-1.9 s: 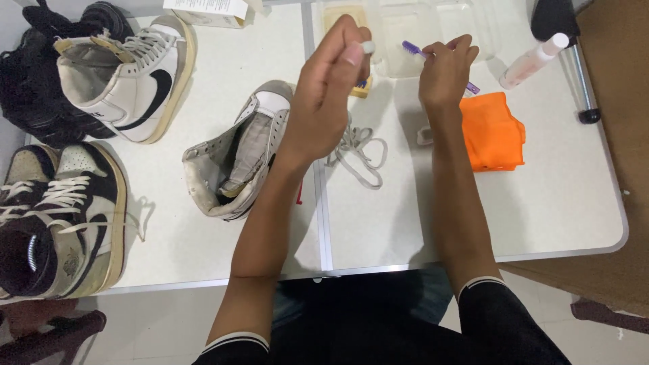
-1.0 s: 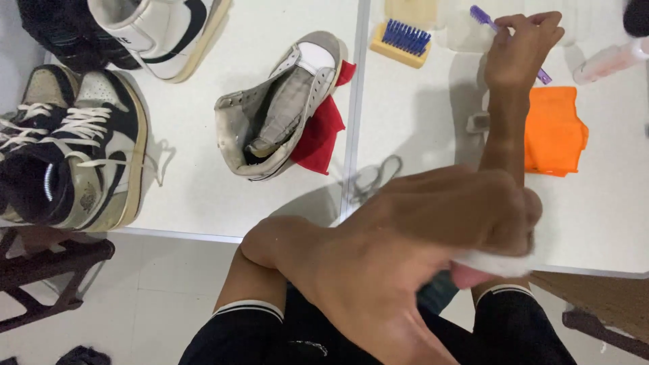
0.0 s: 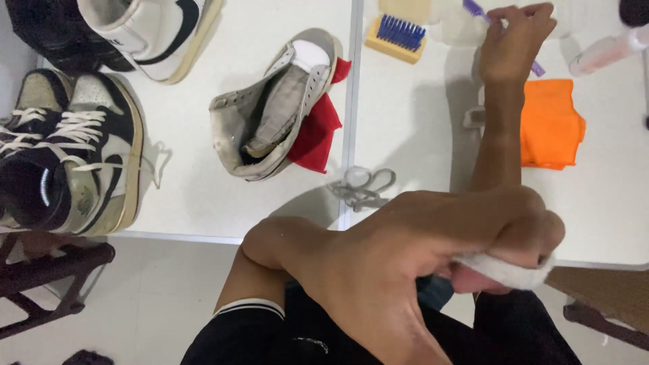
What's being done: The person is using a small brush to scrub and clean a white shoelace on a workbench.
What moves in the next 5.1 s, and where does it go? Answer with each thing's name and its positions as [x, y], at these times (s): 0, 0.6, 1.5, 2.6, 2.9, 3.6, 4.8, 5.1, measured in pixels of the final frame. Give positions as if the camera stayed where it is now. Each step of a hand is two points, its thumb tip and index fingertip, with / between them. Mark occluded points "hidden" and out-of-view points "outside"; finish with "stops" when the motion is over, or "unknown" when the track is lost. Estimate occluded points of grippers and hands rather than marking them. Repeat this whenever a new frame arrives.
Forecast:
white shoelace: [502, 272] [377, 175] [377, 143] [371, 140] [370, 140] [377, 141] [396, 134] [397, 131]
small purple toothbrush: [496, 27] [507, 30] [517, 16] [536, 36] [541, 36] [535, 36] outside [509, 32]
left hand: outside/[489, 272] outside outside outside outside outside outside outside
right hand: [517, 26]/[500, 16] [515, 31]/[499, 14] [524, 7]/outside [518, 15]/[527, 3] [507, 1]/[530, 4] [519, 16]/outside [552, 3]/outside [517, 78]/[508, 22]

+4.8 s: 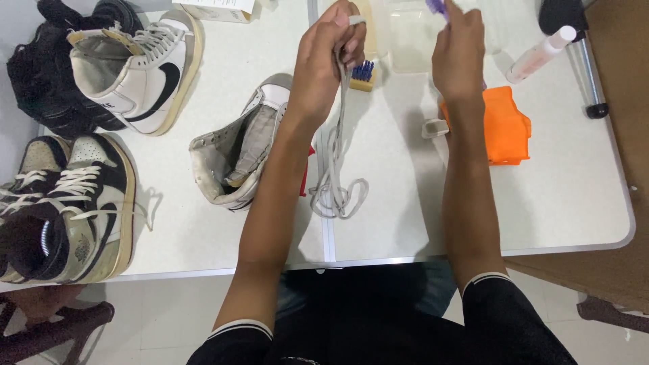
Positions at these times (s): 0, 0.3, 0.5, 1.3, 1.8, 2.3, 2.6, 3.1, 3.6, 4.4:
white shoelace: [335, 152] [335, 150] [333, 152] [334, 156] [330, 166] [332, 169] [334, 171] [336, 178] [337, 180] [349, 182]
small purple toothbrush: [444, 18] [432, 57] [431, 57] [411, 18] [398, 41] [398, 50] [397, 53] [402, 51] [404, 64] [404, 63]
left hand: [347, 17]/[341, 44] [343, 19]/[336, 44] [343, 20]/[334, 47] [343, 5]/[348, 50] [351, 23]/[350, 55] [379, 43]/[377, 70] [385, 51]/[391, 72] [387, 52]/[385, 78] [392, 52]/[385, 81] [391, 58]/[387, 90]
right hand: [454, 32]/outside [447, 93]/[431, 50] [446, 93]/[432, 58] [418, 14]/[408, 39] [412, 31]/[403, 66] [411, 40]/[408, 68] [410, 39]/[408, 70] [416, 37]/[412, 69] [421, 53]/[413, 80] [417, 53]/[411, 82]

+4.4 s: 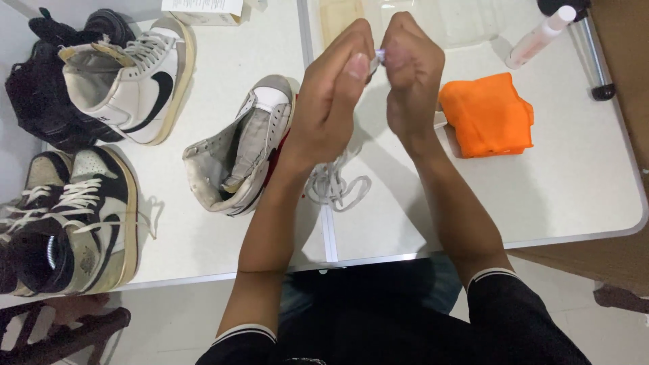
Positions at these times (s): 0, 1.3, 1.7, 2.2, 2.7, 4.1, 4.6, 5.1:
small purple toothbrush: [384, 56] [381, 60] [384, 67] [389, 59] [390, 75] [396, 58] [389, 70] [393, 53]
left hand: [361, 53]/[363, 86] [360, 59]/[359, 86] [364, 58]/[372, 81] [368, 68]/[368, 96] [372, 63]/[369, 90] [370, 73]/[369, 100] [374, 57]/[371, 86] [375, 68]/[366, 96]
right hand: [395, 45]/[394, 75] [390, 49]/[390, 79] [405, 65]/[394, 82] [402, 44]/[397, 75] [404, 70]/[397, 86] [405, 40]/[403, 72] [403, 66]/[403, 84] [400, 38]/[405, 69]

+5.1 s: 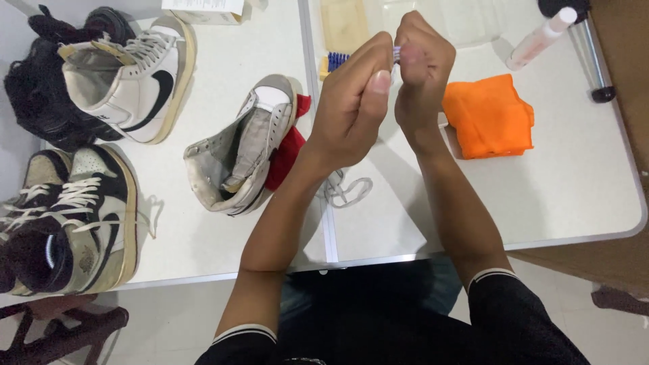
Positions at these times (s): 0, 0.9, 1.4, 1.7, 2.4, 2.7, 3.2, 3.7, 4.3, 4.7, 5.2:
white shoelace: [336, 187] [331, 187] [331, 185] [330, 186] [329, 188] [327, 188] [328, 188] [328, 185] [328, 185] [333, 183] [323, 174]
small purple toothbrush: [400, 54] [408, 71] [403, 72] [401, 70] [404, 75] [397, 80] [398, 62] [396, 65] [401, 59] [393, 59] [398, 54]
left hand: [383, 69]/[373, 97] [391, 87]/[392, 108] [387, 73]/[380, 98] [386, 77]/[376, 100] [387, 81]/[378, 104] [381, 76]/[377, 98] [384, 79]/[376, 103] [383, 68]/[378, 93] [367, 70]/[364, 98] [374, 74]/[361, 99] [342, 42]/[362, 80]
right hand: [408, 38]/[411, 70] [424, 59]/[416, 83] [413, 56]/[409, 75] [408, 55]/[413, 35] [411, 62]/[418, 35] [394, 74]/[413, 41] [404, 45]/[413, 22] [401, 56]/[410, 28] [406, 42]/[418, 19] [402, 44]/[414, 20] [406, 39]/[404, 19]

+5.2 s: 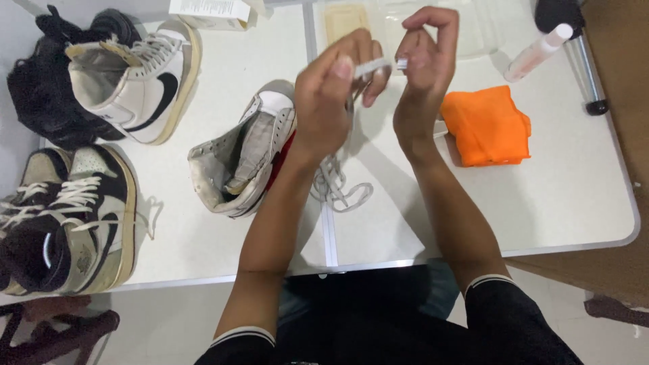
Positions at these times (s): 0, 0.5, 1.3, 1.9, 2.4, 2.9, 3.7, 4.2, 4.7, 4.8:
white shoelace: [330, 177] [334, 164] [338, 182] [340, 189] [340, 184] [342, 188] [334, 152] [331, 148] [353, 149] [354, 150]
small purple toothbrush: [404, 64] [419, 51] [392, 69] [389, 70] [387, 71] [390, 76] [394, 84] [417, 68] [452, 75] [454, 75]
left hand: [352, 51]/[369, 87] [350, 36]/[345, 74] [381, 67]/[379, 87] [380, 83]/[383, 100] [371, 70]/[373, 89] [372, 76]/[378, 91] [316, 28]/[331, 60] [303, 35]/[306, 73] [383, 44]/[406, 83] [388, 58]/[399, 86]
right hand: [412, 49]/[409, 30] [434, 36]/[422, 25] [396, 42]/[393, 32] [392, 51]/[400, 35] [394, 55]/[387, 36] [397, 54]/[386, 37] [363, 54]/[360, 55] [371, 40]/[364, 40] [410, 28]/[403, 22] [411, 26]/[405, 19]

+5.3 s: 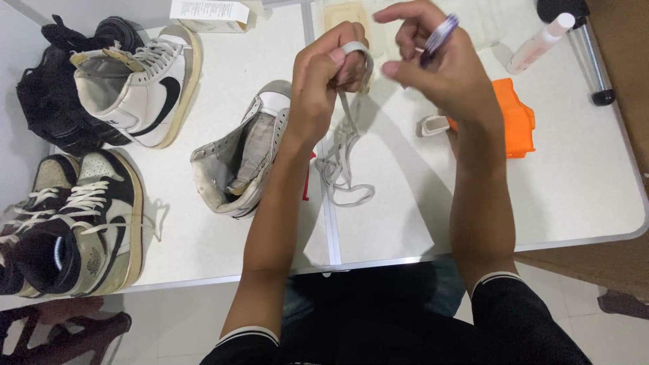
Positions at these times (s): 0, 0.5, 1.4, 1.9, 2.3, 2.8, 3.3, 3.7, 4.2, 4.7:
white shoelace: [343, 147] [338, 169] [337, 170] [340, 177] [342, 170] [336, 175] [341, 182] [342, 179] [344, 179] [343, 161]
small purple toothbrush: [434, 43] [393, 65] [402, 41] [407, 55] [393, 51] [396, 52] [407, 49] [409, 68] [403, 59] [426, 56]
left hand: [347, 50]/[342, 78] [372, 58]/[372, 86] [375, 57]/[384, 76] [388, 66]/[389, 84] [369, 54]/[382, 69] [374, 64]/[377, 77] [389, 85]/[384, 100] [390, 78]/[388, 97] [379, 70]/[372, 90] [374, 48]/[373, 90]
right hand: [382, 67]/[379, 22] [410, 33]/[408, 70] [424, 19]/[409, 62] [417, 35]/[419, 67] [404, 30]/[395, 73] [413, 36]/[400, 71] [420, 31]/[414, 66] [430, 52]/[415, 81] [415, 43]/[410, 73] [445, 38]/[427, 71]

